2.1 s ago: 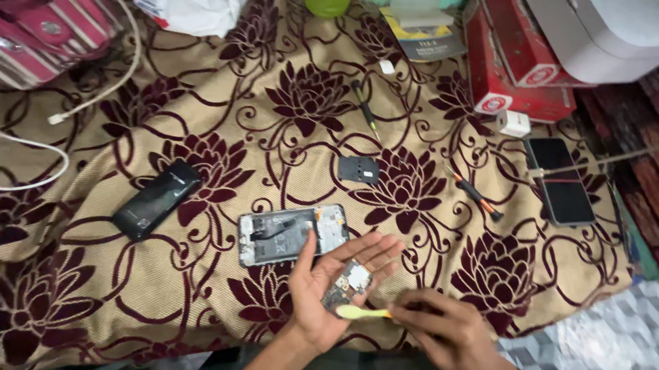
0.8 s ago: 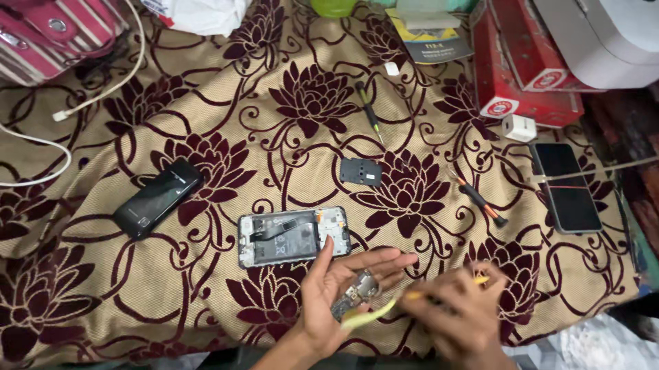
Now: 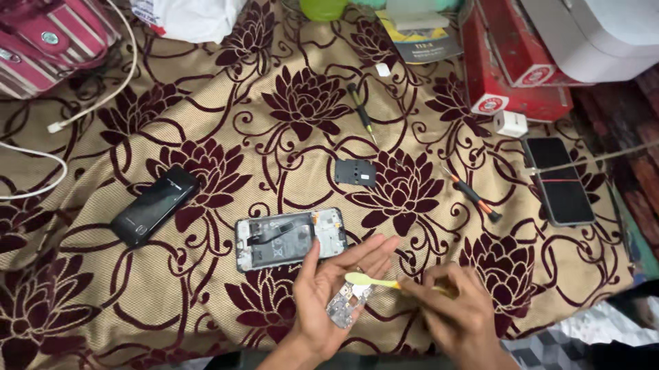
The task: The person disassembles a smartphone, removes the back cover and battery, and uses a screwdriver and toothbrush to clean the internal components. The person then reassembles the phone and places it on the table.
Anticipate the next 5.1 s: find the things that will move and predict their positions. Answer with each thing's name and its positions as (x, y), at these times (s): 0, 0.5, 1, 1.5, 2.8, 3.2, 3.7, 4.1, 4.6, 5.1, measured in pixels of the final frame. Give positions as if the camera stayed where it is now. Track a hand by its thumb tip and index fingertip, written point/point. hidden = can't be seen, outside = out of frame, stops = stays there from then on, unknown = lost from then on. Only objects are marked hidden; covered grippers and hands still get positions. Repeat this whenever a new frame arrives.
yellow-green toothbrush: (408, 286) (416, 303) (402, 283) (408, 281) (396, 295) (389, 319) (475, 276) (459, 259) (429, 282) (434, 296)
small phone circuit board: (348, 301) (345, 299) (348, 304) (345, 298) (347, 303) (351, 301) (408, 294) (393, 275) (375, 272) (381, 270)
left hand: (314, 241)/(384, 238) (306, 239)/(377, 240) (313, 242)/(385, 245) (307, 239)/(382, 240) (313, 240)/(387, 248) (315, 244)/(388, 249) (421, 311)/(405, 250) (401, 290)/(394, 258) (376, 278)/(378, 254) (380, 276)/(378, 259)
right hand: (421, 295)/(405, 277) (435, 298)/(418, 290) (414, 303)/(398, 286) (420, 308)/(400, 288) (407, 313)/(394, 296) (402, 324)/(395, 308) (434, 294)/(432, 284) (438, 276)/(441, 244) (445, 294)/(436, 278) (454, 328)/(440, 302)

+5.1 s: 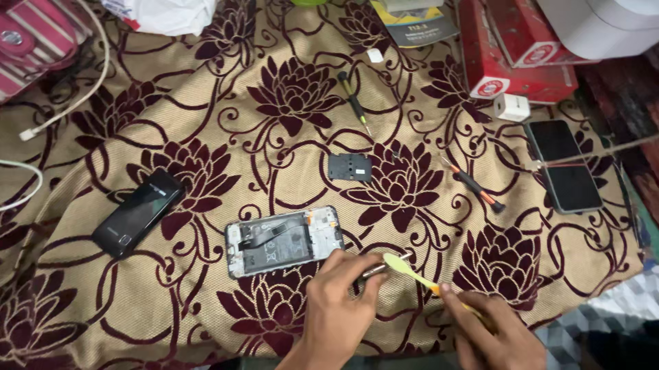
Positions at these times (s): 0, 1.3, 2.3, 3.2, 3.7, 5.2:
yellow-green toothbrush: (439, 291) (458, 275) (446, 253) (433, 261) (445, 253) (422, 262)
small phone circuit board: (383, 266) (392, 264) (397, 260) (391, 263) stops
left hand: (383, 273)/(380, 255) (390, 277)/(381, 243) (395, 280)/(388, 252) (393, 280)/(379, 234) (397, 285)/(383, 242) (402, 306)/(396, 276)
right hand: (460, 324)/(445, 298) (480, 307)/(463, 277) (477, 268)/(455, 252) (456, 267)/(440, 255) (463, 262)/(444, 250) (457, 272)/(425, 253)

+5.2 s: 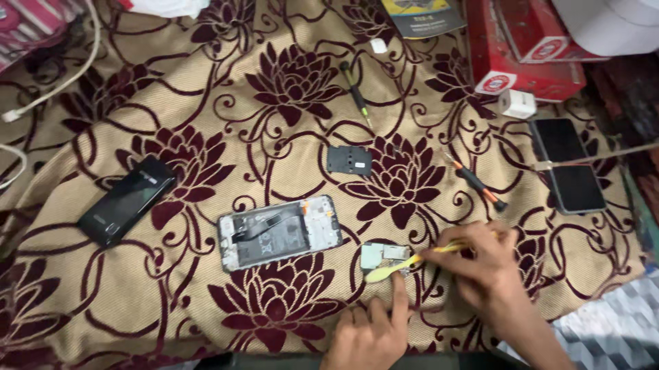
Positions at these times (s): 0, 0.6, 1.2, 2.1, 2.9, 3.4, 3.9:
yellow-green toothbrush: (417, 258) (419, 250) (440, 245) (456, 250) (433, 258) (438, 245) (425, 256)
left hand: (396, 301)/(391, 271) (387, 305)/(392, 270) (383, 309)/(392, 272) (368, 284)/(384, 250) (380, 280)/(367, 243) stops
right hand: (452, 268)/(421, 248) (453, 265)/(426, 244) (460, 258)/(435, 242) (488, 268)/(464, 243) (458, 270)/(437, 253) (458, 266)/(440, 247) (449, 274)/(425, 251)

